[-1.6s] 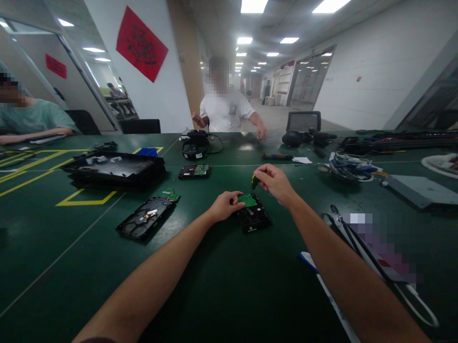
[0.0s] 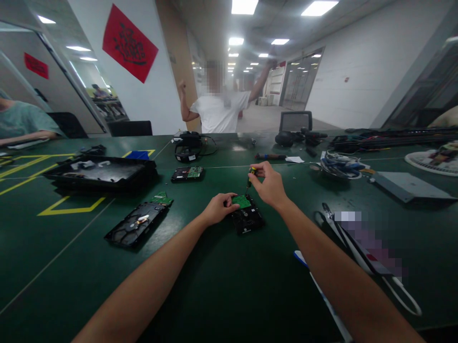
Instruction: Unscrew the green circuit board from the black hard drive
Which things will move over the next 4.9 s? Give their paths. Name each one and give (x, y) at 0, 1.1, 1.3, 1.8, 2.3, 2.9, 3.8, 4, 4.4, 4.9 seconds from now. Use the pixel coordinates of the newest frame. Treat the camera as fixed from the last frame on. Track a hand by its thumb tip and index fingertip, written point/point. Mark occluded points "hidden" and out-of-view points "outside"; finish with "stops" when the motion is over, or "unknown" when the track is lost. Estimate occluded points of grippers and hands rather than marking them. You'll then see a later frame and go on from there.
yellow and black screwdriver: (251, 177) (253, 175) (273, 167) (273, 190) (273, 191) (258, 194) (255, 197) stops
black hard drive with green circuit board: (245, 214) (246, 214) (246, 214) (246, 214) (247, 214) (249, 224) stops
left hand: (238, 206)/(227, 207) (238, 206)/(238, 203) (238, 206)/(238, 203) (238, 206)/(238, 203) (240, 209)/(238, 203) (245, 219)/(244, 209) stops
right hand: (250, 175)/(252, 168) (248, 177)/(248, 163) (267, 167)/(267, 156) (268, 197)/(269, 195) (269, 196)/(270, 196) (253, 200)/(254, 199) (251, 205)/(252, 204) stops

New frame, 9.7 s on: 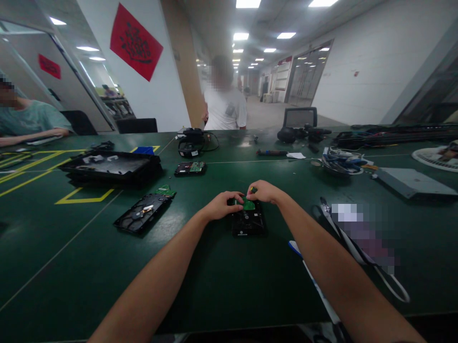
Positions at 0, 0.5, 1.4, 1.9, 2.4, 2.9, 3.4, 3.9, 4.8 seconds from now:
yellow and black screwdriver: (254, 191) (254, 190) (257, 192) (261, 178) (258, 166) (253, 168) stops
right hand: (248, 198)/(248, 196) (248, 196)/(249, 195) (255, 202)/(257, 205) (256, 181)/(256, 181) (253, 161)/(256, 156) (248, 168)/(248, 163) stops

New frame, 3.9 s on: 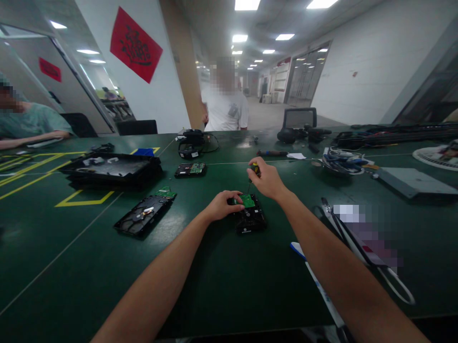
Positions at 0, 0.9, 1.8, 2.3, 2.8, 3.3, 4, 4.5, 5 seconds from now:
right hand: (249, 170)/(249, 165) (251, 170)/(250, 166) (251, 169)/(250, 165) (251, 172)/(249, 168) (252, 180)/(246, 180) (246, 177)/(246, 176) (250, 164)/(245, 170) (248, 167)/(247, 171) (249, 167)/(249, 172)

